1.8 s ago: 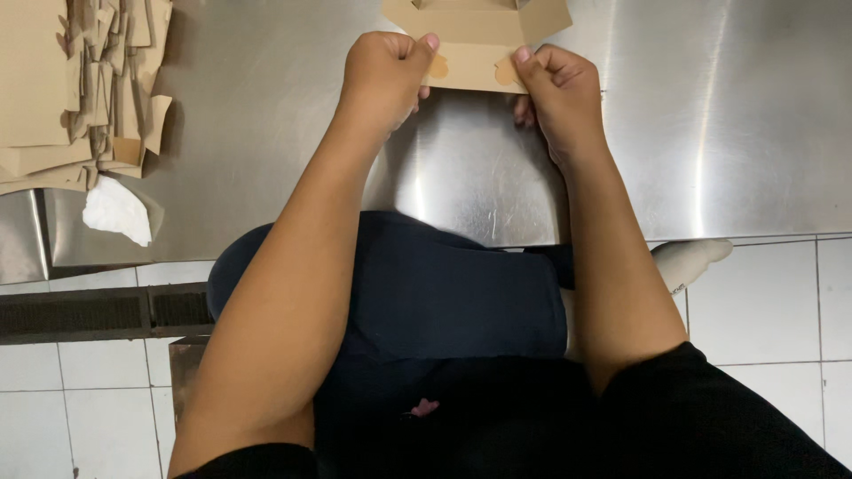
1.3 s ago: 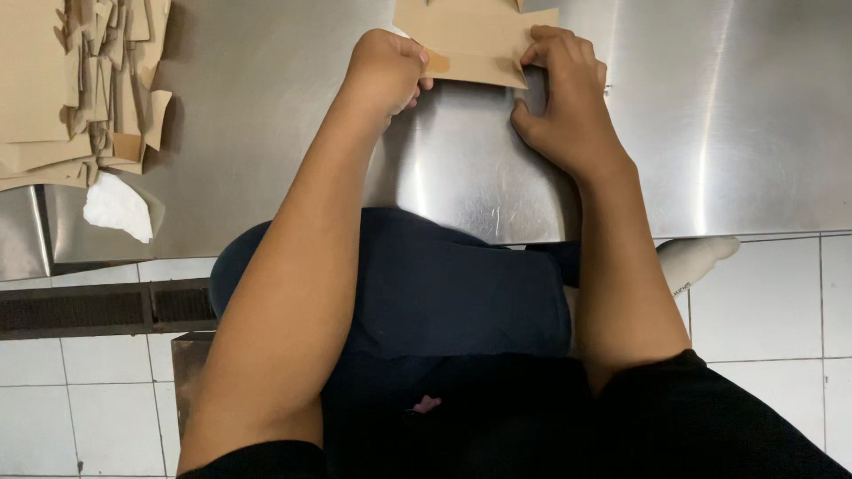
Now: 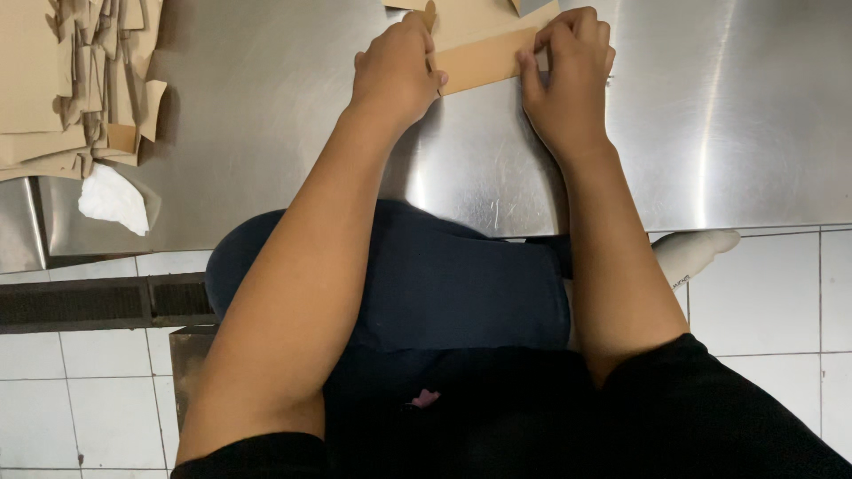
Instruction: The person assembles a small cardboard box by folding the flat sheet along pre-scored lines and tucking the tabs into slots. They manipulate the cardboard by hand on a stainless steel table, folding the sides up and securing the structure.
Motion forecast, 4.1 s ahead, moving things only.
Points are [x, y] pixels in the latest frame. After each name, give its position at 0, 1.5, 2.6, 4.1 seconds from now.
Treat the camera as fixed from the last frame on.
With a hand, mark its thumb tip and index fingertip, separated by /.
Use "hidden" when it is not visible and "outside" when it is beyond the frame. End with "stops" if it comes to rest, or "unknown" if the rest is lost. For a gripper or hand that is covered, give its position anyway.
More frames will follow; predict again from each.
brown cardboard box blank: [479, 27] [464, 27] [453, 22] [455, 85]
left hand: [436, 76]/[427, 57] [450, 108]/[436, 97] [429, 93]/[436, 95] outside/[432, 16]
right hand: [527, 55]/[536, 50] [520, 47]/[572, 31] [473, 77]/[506, 47] [560, 28]/outside

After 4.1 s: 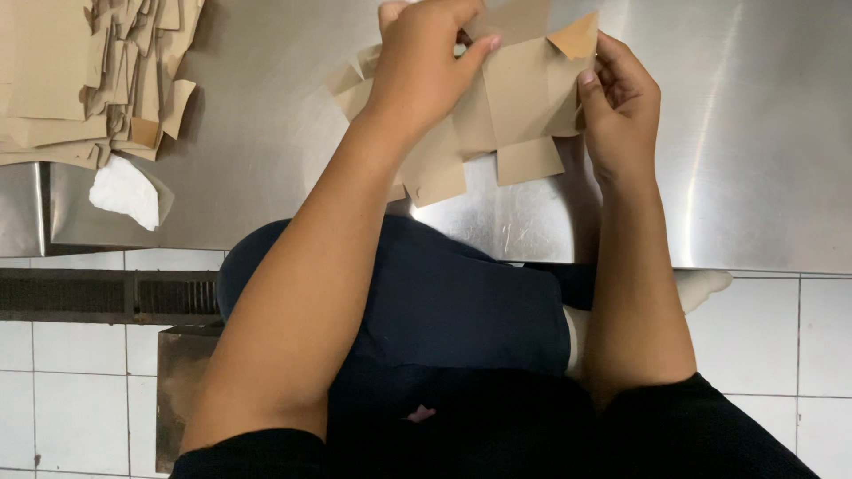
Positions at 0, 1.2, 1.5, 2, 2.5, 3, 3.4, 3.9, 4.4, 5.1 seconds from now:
brown cardboard box blank: [482, 113] [506, 86] [515, 50] [493, 34] [503, 42] [518, 54] [521, 54] [516, 58] [523, 59] [414, 77]
left hand: [491, 35]/[469, 48] [530, 45]/[506, 36] [500, 129]/[496, 80] [483, 84]/[476, 93] [512, 76]/[506, 87] [518, 81]/[514, 91] [519, 81]/[513, 91] [509, 67]/[505, 72] [515, 76]/[511, 79] [508, 108]/[488, 106]
right hand: [586, 71]/[585, 30] [558, 94]/[555, 80] [563, 84]/[566, 73] [562, 115]/[532, 91] [521, 95]/[526, 105] [522, 96]/[530, 108] [520, 92]/[531, 107] [534, 83]/[538, 87] [535, 84]/[541, 88] [516, 99]/[520, 100]

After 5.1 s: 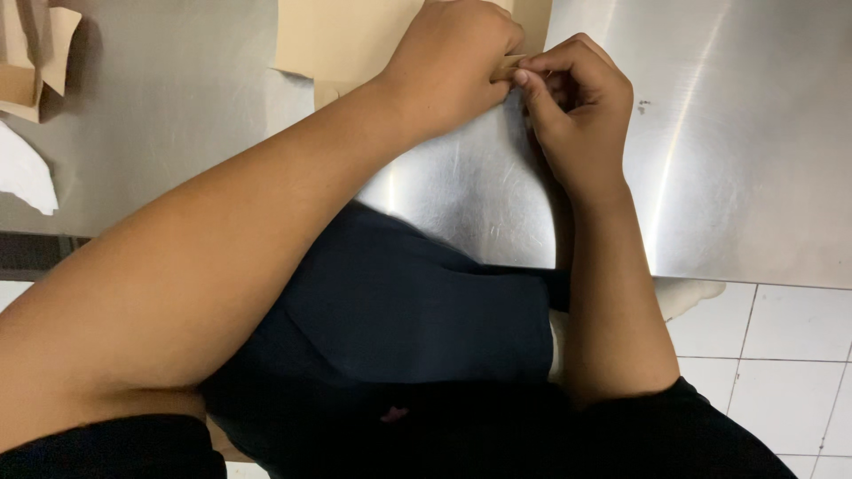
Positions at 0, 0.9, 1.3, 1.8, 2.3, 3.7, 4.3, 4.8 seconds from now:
brown cardboard box blank: [386, 29] [453, 34] [500, 25] [529, 44] [530, 18] [518, 27] [520, 27] [529, 24]
left hand: [505, 77]/[481, 74] [482, 122]/[485, 143] [465, 118]/[481, 144] [535, 123]/[481, 53] [535, 28]/[520, 50] [510, 12]/[501, 36] [512, 15]/[500, 43] [519, 30]/[522, 26]
right hand: [519, 72]/[525, 76] [623, 24]/[637, 18] [583, 49]/[612, 24] [604, 42]/[622, 36] [543, 54]/[551, 54] [529, 53]/[532, 71] [526, 49]/[529, 70] [524, 52]/[525, 69]

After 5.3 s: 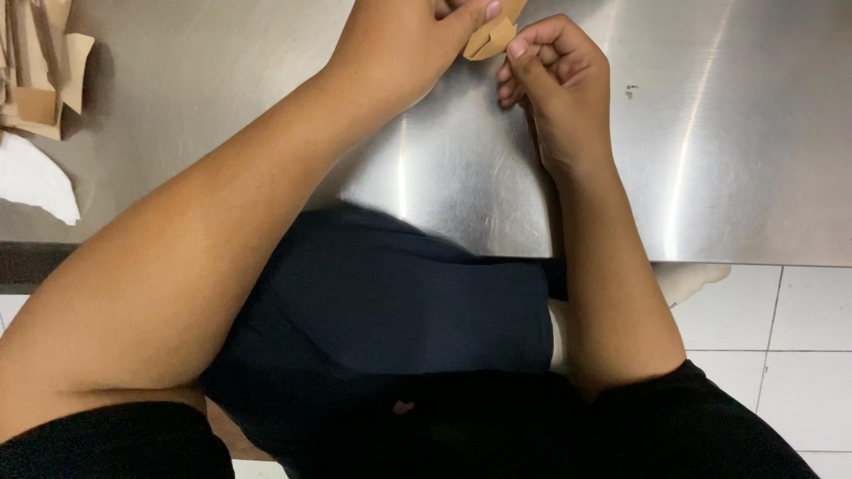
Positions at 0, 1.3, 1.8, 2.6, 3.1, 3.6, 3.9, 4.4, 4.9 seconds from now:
brown cardboard box blank: [495, 27] [508, 11] [531, 13] [519, 18] [516, 23] stops
right hand: [512, 41]/[515, 53] [531, 37]/[533, 39] [569, 29]/[567, 16] [524, 38]/[518, 37] [519, 40]/[516, 55] [519, 39]/[518, 53] [520, 37]/[531, 39] [531, 43]/[525, 49] [517, 44]/[530, 28]

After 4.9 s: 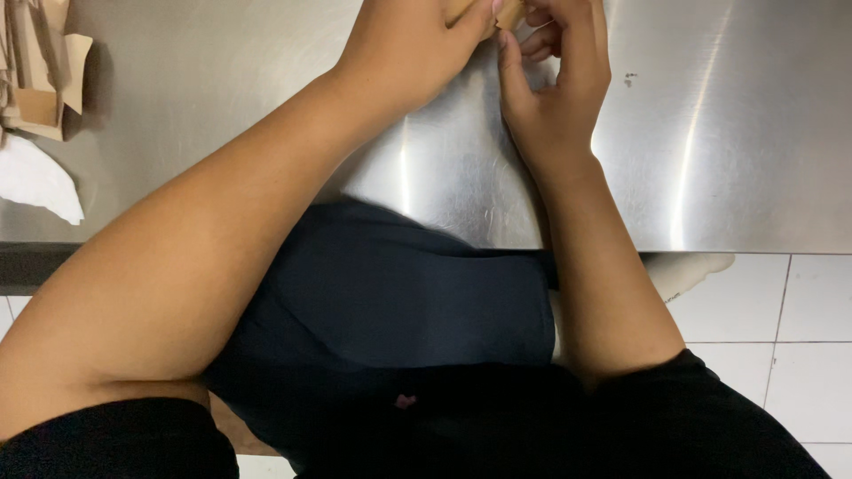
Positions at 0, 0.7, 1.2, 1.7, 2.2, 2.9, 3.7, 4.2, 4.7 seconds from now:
brown cardboard box blank: [506, 11] [508, 12] [511, 10] [528, 1] [622, 40] [595, 85] [472, 69] [458, 81] [460, 71]
left hand: outside/[464, 23] outside/[447, 22] [479, 53]/[480, 46] [460, 43]/[445, 36] [499, 75]/[486, 87] [477, 92]/[478, 113] outside/[500, 14] [484, 26]/[495, 1] [481, 19]/[484, 1]
right hand: [510, 31]/[523, 13] [533, 30]/[517, 20] [519, 40]/[509, 35] [511, 41]/[508, 39] [550, 49]/[557, 29] [576, 18]/[577, 18] [512, 32]/[533, 17] [486, 44]/[518, 30] [501, 29]/[517, 41]

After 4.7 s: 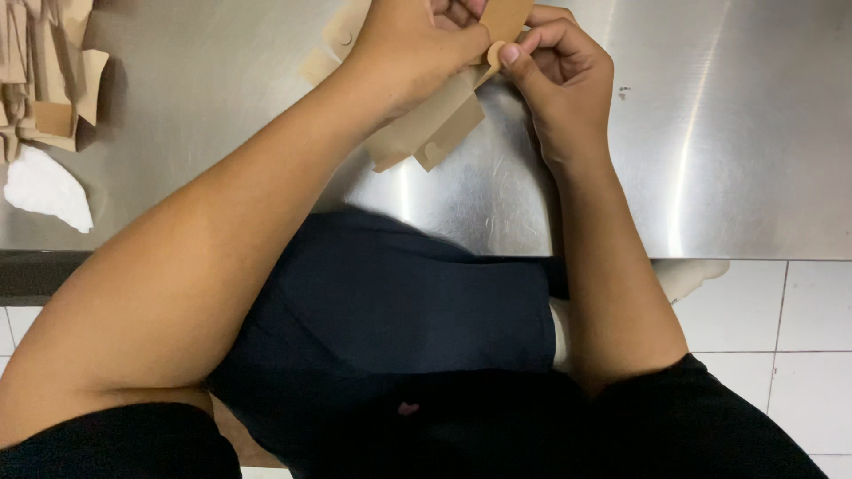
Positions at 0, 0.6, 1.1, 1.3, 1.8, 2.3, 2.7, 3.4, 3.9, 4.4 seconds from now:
brown cardboard box blank: [463, 85] [468, 90] [465, 73] [465, 74] [486, 36] [481, 32] [489, 31] [478, 51] [484, 58] [485, 34]
left hand: [483, 37]/[486, 21] [489, 46]/[499, 32] [479, 24]/[465, 44] [484, 22]/[462, 56] [497, 58]/[490, 45] [476, 54]/[467, 48] [478, 44]/[468, 35] [454, 10]/[453, 32] [497, 11]/[485, 28] [485, 47]/[476, 42]
right hand: [502, 46]/[517, 58] [517, 37]/[524, 51] [516, 38]/[520, 34] [514, 36]/[518, 42] [507, 42]/[515, 55] [494, 52]/[503, 60] [506, 44]/[536, 30] [507, 38]/[520, 40] [509, 38]/[524, 44] [512, 39]/[530, 43]

